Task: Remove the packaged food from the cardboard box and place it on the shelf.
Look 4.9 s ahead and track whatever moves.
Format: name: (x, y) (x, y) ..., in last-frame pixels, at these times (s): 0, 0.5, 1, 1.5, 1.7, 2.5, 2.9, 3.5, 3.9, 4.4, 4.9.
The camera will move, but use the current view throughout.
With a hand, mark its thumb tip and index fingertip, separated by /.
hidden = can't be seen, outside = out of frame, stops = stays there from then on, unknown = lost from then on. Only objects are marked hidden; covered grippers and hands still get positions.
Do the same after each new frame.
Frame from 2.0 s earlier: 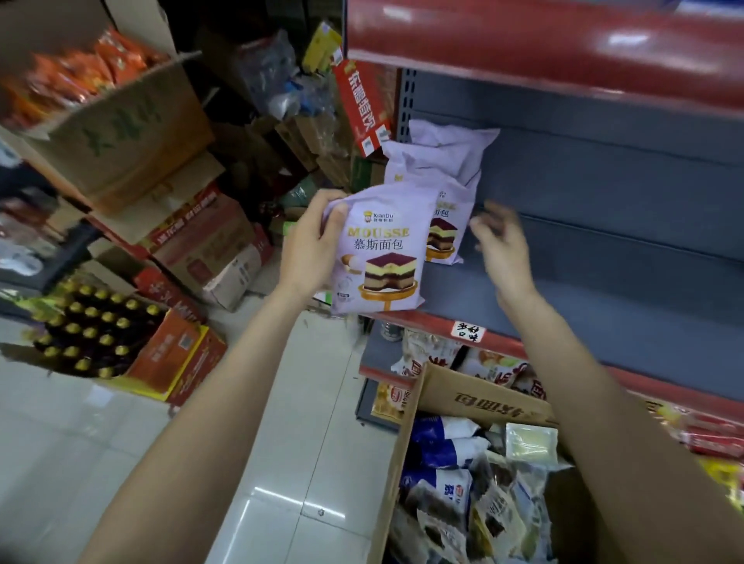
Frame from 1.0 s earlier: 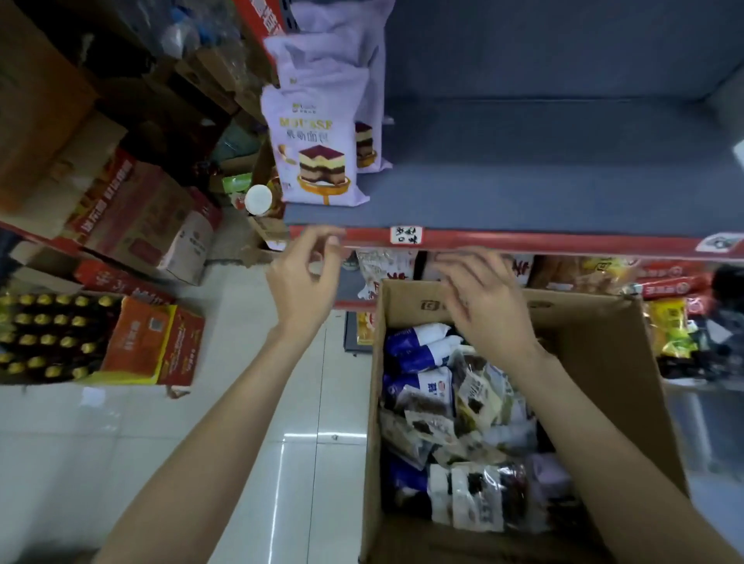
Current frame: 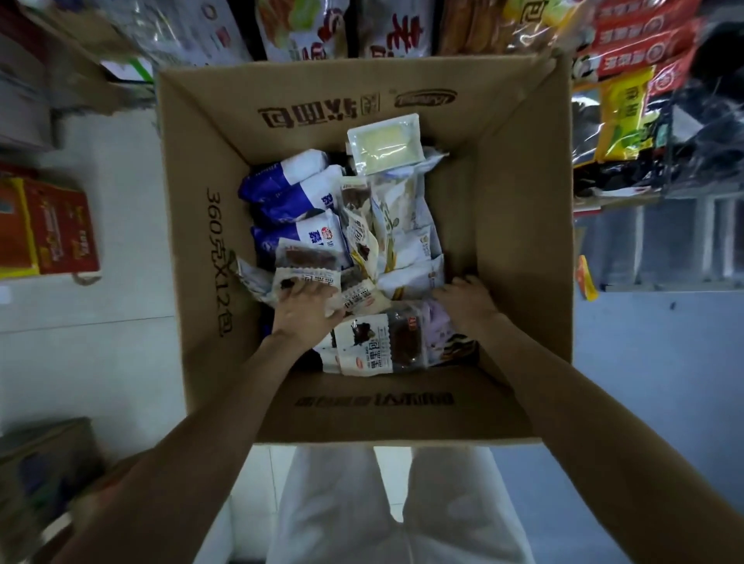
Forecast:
lilac mousse bread bag: (446, 330) (452, 257) outside outside outside outside stops
blue and white mousse bread bag: (282, 176) (282, 176) (282, 176) (282, 176) (282, 176) (282, 176) (282, 176) (282, 176) (282, 176) (292, 169) (300, 169)
white and light blue snack pouch: (398, 207) (398, 207) (398, 207) (398, 207) (398, 207) (398, 207) (398, 207) (405, 209) (397, 224) (404, 221) (404, 221)
left hand: (342, 305)/(335, 284) (288, 260)/(296, 247) outside outside outside outside (173, 172)/(187, 164) (361, 229)/(384, 198) (305, 213)/(293, 168) (276, 190)/(281, 160) (285, 186)/(285, 154)
right hand: (449, 309)/(435, 289) (494, 228)/(494, 231) outside outside unknown

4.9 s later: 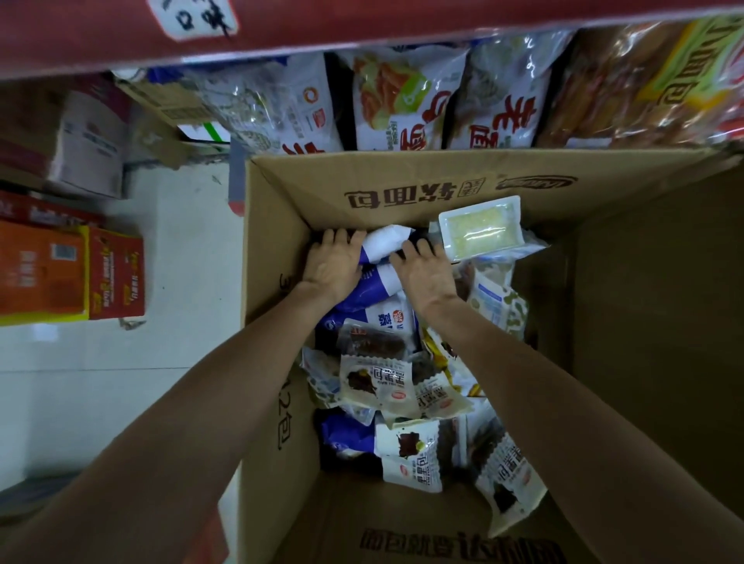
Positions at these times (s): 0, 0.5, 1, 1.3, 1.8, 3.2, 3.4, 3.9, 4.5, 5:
blue and white mousse bread bag: (374, 244) (383, 245) (331, 174) (298, 118) outside outside outside outside stops
blue and white mousse bread bag: (372, 285) (398, 304) (623, 210) outside hidden hidden hidden hidden hidden hidden
blue and white mousse bread bag: (378, 316) (378, 316) (378, 316) (378, 316) (378, 316) (378, 316) (378, 316) (378, 316) (348, 303) (359, 301)
left hand: (357, 262)/(359, 227) (360, 254)/(365, 218) (265, 189)/(262, 157) (145, 134)/(166, 96) unknown
right hand: (406, 272)/(397, 249) (451, 308)/(429, 268) (727, 272)/(736, 223) outside unknown

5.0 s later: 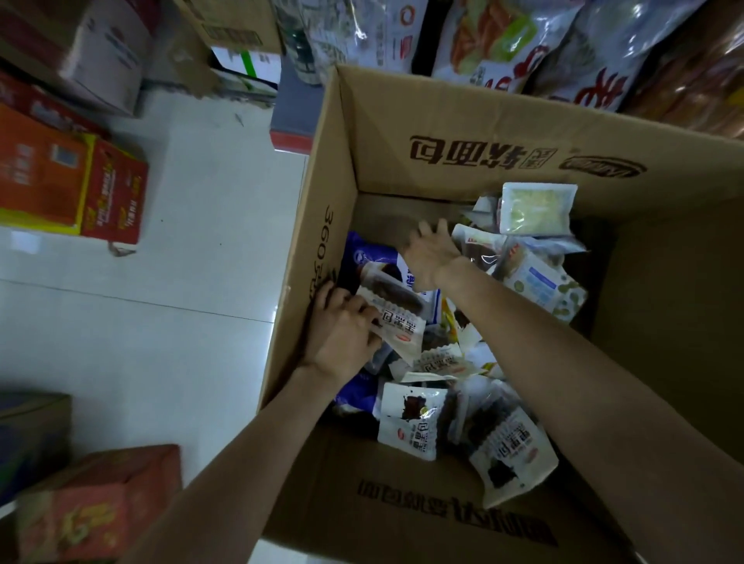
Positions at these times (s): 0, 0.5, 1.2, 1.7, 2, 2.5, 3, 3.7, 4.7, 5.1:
blue and white mousse bread bag: (384, 263) (392, 243) outside outside outside outside stops
white chocolate bun pouch: hidden (479, 316) (479, 316) (479, 316) (479, 316) (479, 316) (482, 310) (492, 307) hidden hidden
left hand: (387, 328)/(377, 310) (387, 339)/(382, 305) outside outside outside (454, 187)/(459, 174) (385, 280)/(406, 241) (379, 264)/(389, 243) unknown
right hand: (416, 284)/(404, 246) (424, 264)/(417, 228) unknown

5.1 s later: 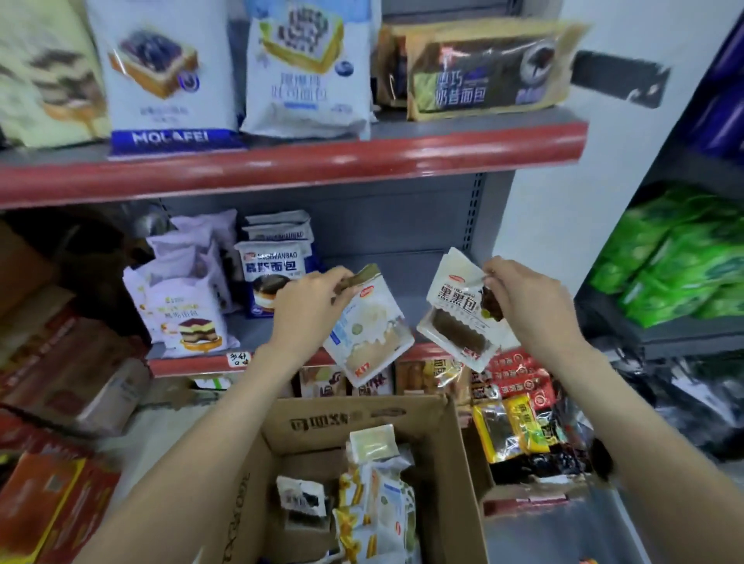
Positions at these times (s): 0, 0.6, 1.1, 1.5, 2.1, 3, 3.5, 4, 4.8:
white and light blue snack pouch: (365, 327) (411, 261) (407, 238) (402, 231) stops
white chocolate bun pouch: (467, 310) (479, 268) (453, 244) (457, 236) stops
white and light blue snack pouch: (393, 512) (393, 512) (393, 512) (393, 512) (393, 512) (422, 491) (419, 487) (417, 472) (484, 290)
white chocolate bun pouch: (373, 444) (373, 444) (373, 444) (373, 444) (373, 444) (381, 462) (380, 469) (362, 445) (412, 269)
left hand: (357, 284)/(350, 275) (394, 226)/(397, 225) (401, 245)/(395, 219) (404, 276)/(404, 264) (309, 469)/(314, 449) (366, 469)/(364, 464) (368, 453)/(350, 444) (347, 432)/(343, 433) (393, 237)/(385, 239)
right hand: (487, 275)/(489, 273) (492, 237)/(488, 239) (465, 234)/(459, 210) (443, 283)/(441, 265) (382, 479)/(386, 461) (431, 495)/(435, 499) (430, 489)/(434, 490) (438, 470)/(438, 471) (516, 260)/(516, 261)

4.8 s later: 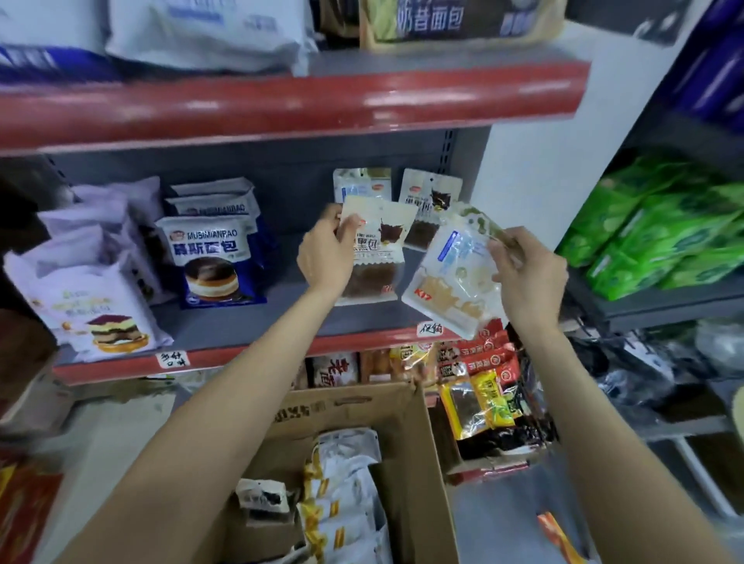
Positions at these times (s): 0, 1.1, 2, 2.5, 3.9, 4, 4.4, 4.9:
white and light blue snack pouch: (457, 273) (427, 237) hidden hidden (430, 206) stops
white chocolate bun pouch: (374, 249) (375, 245) hidden hidden hidden (353, 252) stops
white chocolate bun pouch: outside outside outside outside (388, 266) (395, 261) (379, 261) (380, 251)
white chocolate bun pouch: (264, 500) (264, 500) (264, 500) (259, 497) (450, 272) (450, 265) (444, 257) (448, 237)
left hand: (350, 211)/(341, 213) (359, 256)/(339, 235) outside/(249, 541) outside/(238, 562) (363, 267)/(370, 264) (378, 286)/(375, 280) (364, 288)/(357, 276) (311, 389)/(321, 395)
right hand: (494, 238)/(493, 239) (439, 262)/(448, 224) (301, 514)/(299, 503) (278, 490)/(286, 499) (480, 261)/(480, 272) (479, 254)/(472, 260) (464, 263)/(471, 242) (419, 393)/(413, 386)

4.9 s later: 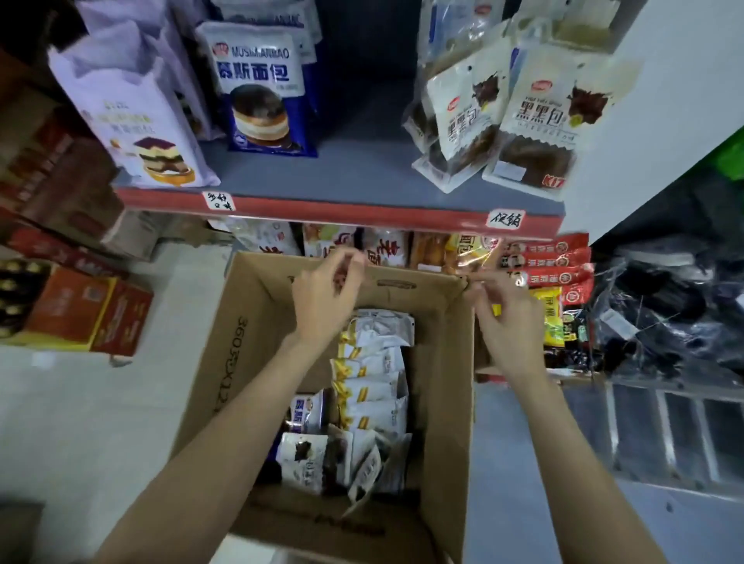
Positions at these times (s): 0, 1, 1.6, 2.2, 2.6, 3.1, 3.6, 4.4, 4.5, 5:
white chocolate bun pouch: (305, 461) (310, 467) (304, 454) (282, 349) (369, 191) (469, 169) (455, 161) (456, 136) (456, 136) hidden
white chocolate bun pouch: (366, 474) (361, 471) (368, 420) (395, 351) (532, 180) (563, 130) (565, 129) (562, 135) (562, 135) hidden
left hand: (355, 252)/(366, 261) (336, 436)/(325, 426) (300, 440)/(302, 430) (278, 323)/(279, 305) (350, 131)/(379, 118) (447, 149)/(479, 108) (436, 206)/(454, 121) (356, 237)/(357, 217) (308, 281)/(314, 274) (278, 453)/(286, 408)
right hand: (476, 283)/(471, 274) (382, 462)/(376, 454) (388, 419)/(394, 416) (428, 350)/(431, 368) (592, 157)/(581, 175) (571, 142)/(612, 124) (542, 186)/(588, 123) (449, 280)/(442, 269) (409, 316)/(401, 306) (317, 402)/(315, 379)

